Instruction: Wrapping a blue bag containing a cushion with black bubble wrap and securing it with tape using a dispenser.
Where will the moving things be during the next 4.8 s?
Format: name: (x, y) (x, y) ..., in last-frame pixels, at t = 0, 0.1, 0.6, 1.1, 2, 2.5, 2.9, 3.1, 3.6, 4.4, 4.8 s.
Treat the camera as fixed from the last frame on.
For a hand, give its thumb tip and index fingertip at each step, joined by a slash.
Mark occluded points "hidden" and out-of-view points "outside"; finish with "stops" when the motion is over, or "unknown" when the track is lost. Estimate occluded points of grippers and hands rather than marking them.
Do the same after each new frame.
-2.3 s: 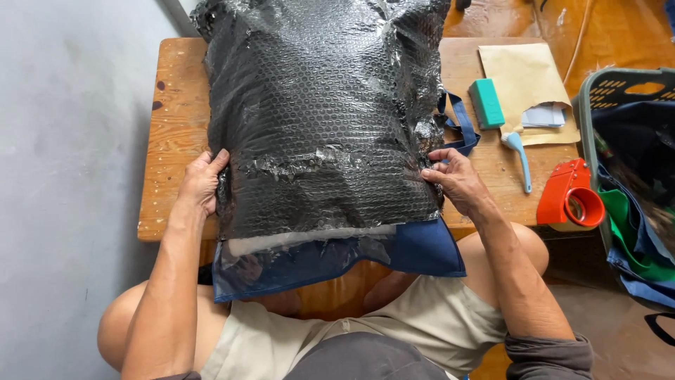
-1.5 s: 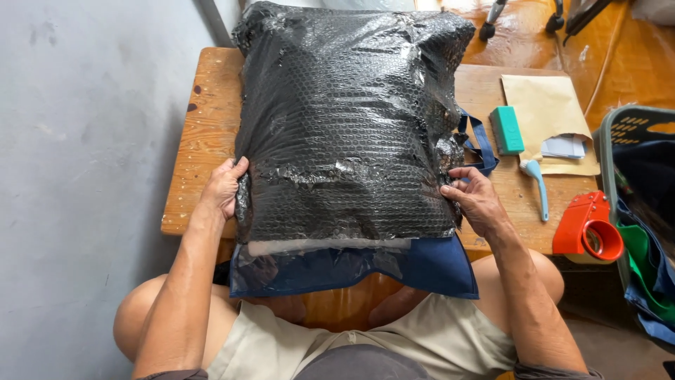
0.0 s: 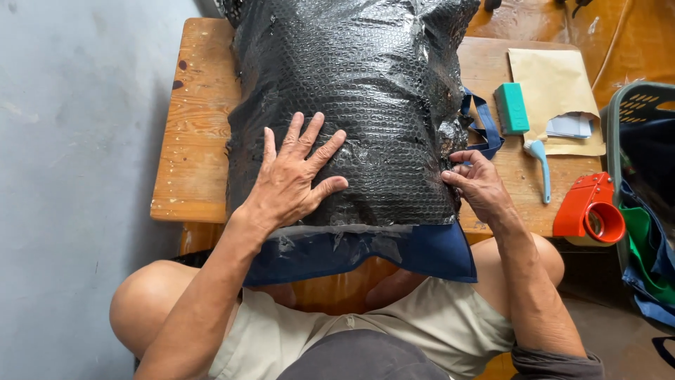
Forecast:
blue cushion bag in black bubble wrap: (348, 121) (344, 123) (340, 122) (338, 126) (352, 125) (352, 119) (354, 102) (351, 87) (351, 97) stops
orange-red tape dispenser: (587, 211) (587, 211) (587, 211) (587, 211) (587, 211) (587, 211) (587, 211) (587, 211) (587, 211) (590, 194) (446, 228)
left hand: (346, 180)/(342, 128) (345, 186)/(342, 134) (344, 192)/(338, 140) (347, 196)/(340, 143) (345, 196)/(342, 142) (346, 230)/(349, 165) (348, 210)/(351, 154) (349, 192)/(353, 134) (353, 176)/(352, 133) (364, 163)/(355, 114) (356, 162)/(391, 157)
right hand: (443, 174)/(453, 155) (454, 170)/(474, 150) (327, 198)/(340, 142) (327, 205)/(342, 147) (572, 158)/(582, 152) (382, 267)/(418, 203) (381, 214)/(390, 181) (382, 199)/(392, 163) (511, 192)/(540, 178) (600, 198)/(620, 193) (475, 230)/(473, 215)

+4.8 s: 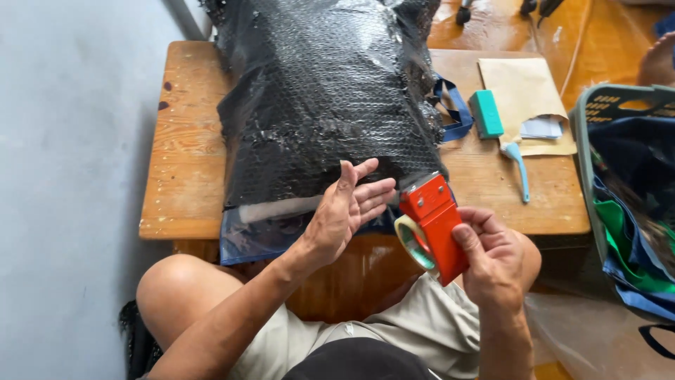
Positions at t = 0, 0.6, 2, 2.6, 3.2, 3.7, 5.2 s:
orange-red tape dispenser: (432, 227) (389, 255) (383, 276) (387, 273) (415, 268) (506, 168) (488, 185)
left hand: (342, 166)/(376, 162) (376, 207)/(372, 186) (368, 212)/(362, 187) (383, 232)/(386, 206) (419, 264)/(431, 242) (354, 188)/(357, 158) (316, 208)/(332, 154)
right hand: (460, 227)/(458, 213) (379, 276)/(400, 240) (367, 307)/(390, 259) (367, 295)/(386, 258) (391, 279)/(407, 242) (475, 190)/(522, 161) (361, 258)/(366, 249)

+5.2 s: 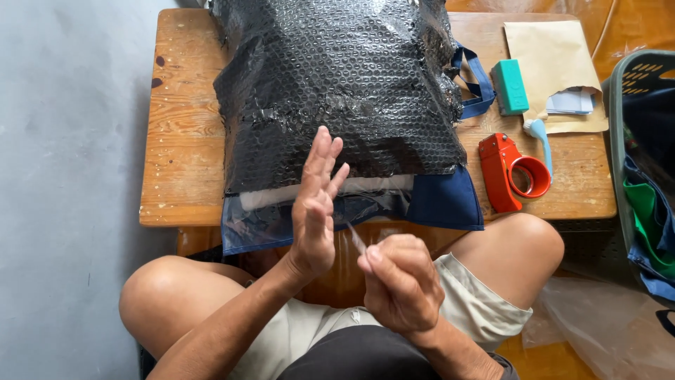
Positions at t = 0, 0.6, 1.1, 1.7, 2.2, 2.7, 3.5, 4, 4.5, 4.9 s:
strip of clear tape: (356, 239) (361, 191) (346, 184) (343, 182) (345, 178) (341, 178) (343, 183) (346, 182) (346, 182) hidden
left hand: (317, 208)/(335, 143) (345, 160)/(357, 144) (338, 173)/(359, 143) (332, 170)/(361, 144) (338, 176)/(358, 146) (340, 177)/(359, 148) (332, 171)/(359, 147) (333, 175)/(359, 147) (333, 184)/(358, 146) (359, 203)/(371, 139)
right hand: (367, 260)/(373, 252) (377, 193)/(373, 186) (359, 182)/(355, 178) (355, 177)/(349, 175) (351, 179)/(353, 171) (341, 174)/(403, 130) (331, 186)/(383, 131) (350, 188)/(406, 125) (354, 188)/(404, 125) (470, 166)/(507, 136)

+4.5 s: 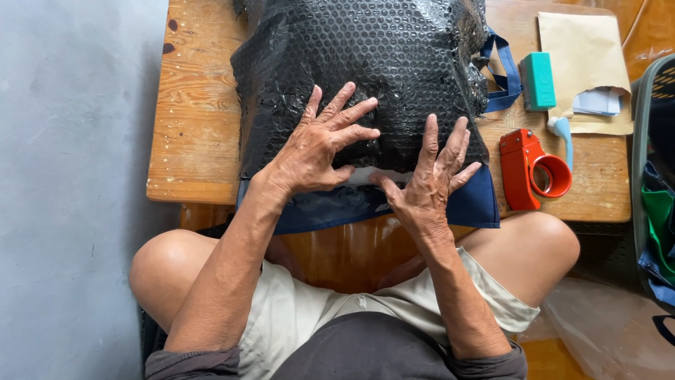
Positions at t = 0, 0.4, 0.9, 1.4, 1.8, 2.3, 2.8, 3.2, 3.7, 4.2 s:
orange-red tape dispenser: (532, 170) (532, 170) (526, 164) (542, 185) (457, 260) (436, 264) (423, 268) (416, 276) (431, 285) (441, 263)
left hand: (350, 172)/(380, 136) (377, 195)/(397, 130) (422, 187)/(448, 149) (459, 243)/(467, 185) (409, 195)/(436, 186) (430, 218)/(422, 199) (419, 217)/(412, 196) (419, 212)/(412, 188) (445, 260)/(459, 240) (466, 332)/(497, 328)
right hand: (371, 177)/(431, 117) (494, 164)/(537, 136) (524, 167)/(547, 158) (517, 190)/(537, 195) (456, 276)/(450, 250) (412, 293)/(426, 263) (402, 291)/(418, 280) (397, 301)/(411, 288) (400, 295)/(415, 287) (432, 303)/(437, 294)

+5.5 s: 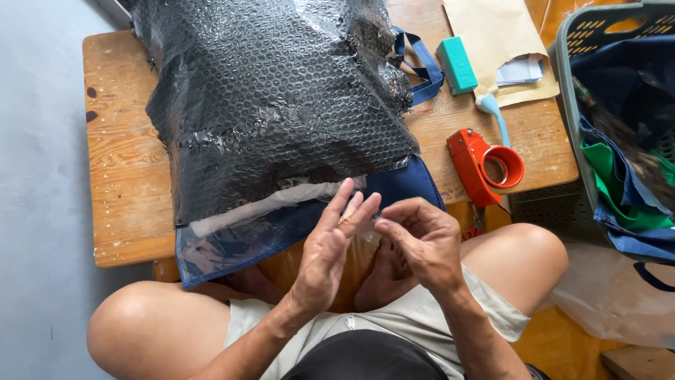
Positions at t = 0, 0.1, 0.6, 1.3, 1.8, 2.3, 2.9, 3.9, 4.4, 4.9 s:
strip of clear tape: (369, 224) (374, 231) (418, 217) (348, 183) (345, 181) (346, 180) (344, 185) (341, 182) stops
left hand: (337, 230)/(353, 183) (363, 241)/(365, 188) (340, 164)/(355, 153) (345, 166)/(364, 157) (343, 170)/(364, 158) (337, 179)/(363, 157) (335, 178)/(363, 157) (336, 178)/(361, 157) (331, 173)/(361, 154) (335, 171)/(362, 154)
right hand: (377, 224)/(385, 215) (386, 235)/(392, 221) (427, 211)/(448, 190) (359, 177)/(369, 158) (353, 176)/(361, 157) (352, 177)/(359, 156) (351, 180)/(368, 156) (347, 169)/(392, 143) (341, 163)/(387, 136) (344, 180)/(398, 134)

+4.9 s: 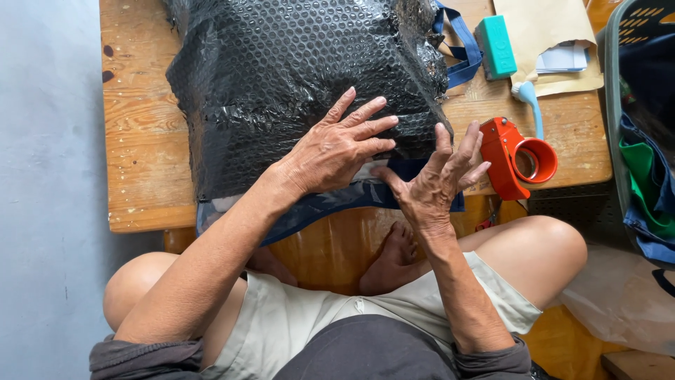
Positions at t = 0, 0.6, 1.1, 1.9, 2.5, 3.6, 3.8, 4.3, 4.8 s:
orange-red tape dispenser: (514, 158) (514, 158) (514, 158) (509, 143) (447, 221) (371, 271) (372, 276) (382, 281) (444, 254)
left hand: (366, 157)/(399, 143) (371, 156)/(396, 143) (373, 154)/(395, 143) (389, 146)/(393, 144) (340, 221)/(302, 183) (347, 229)/(347, 218) (346, 226)/(345, 215) (374, 260)/(376, 247) (451, 368)/(465, 334)
right hand: (374, 167)/(439, 124) (374, 171)/(439, 119) (371, 153)/(438, 107) (486, 157)/(514, 163) (462, 230)/(446, 223) (358, 301)/(380, 287) (360, 303)/(380, 288) (363, 302)/(374, 287) (425, 269)/(429, 248)

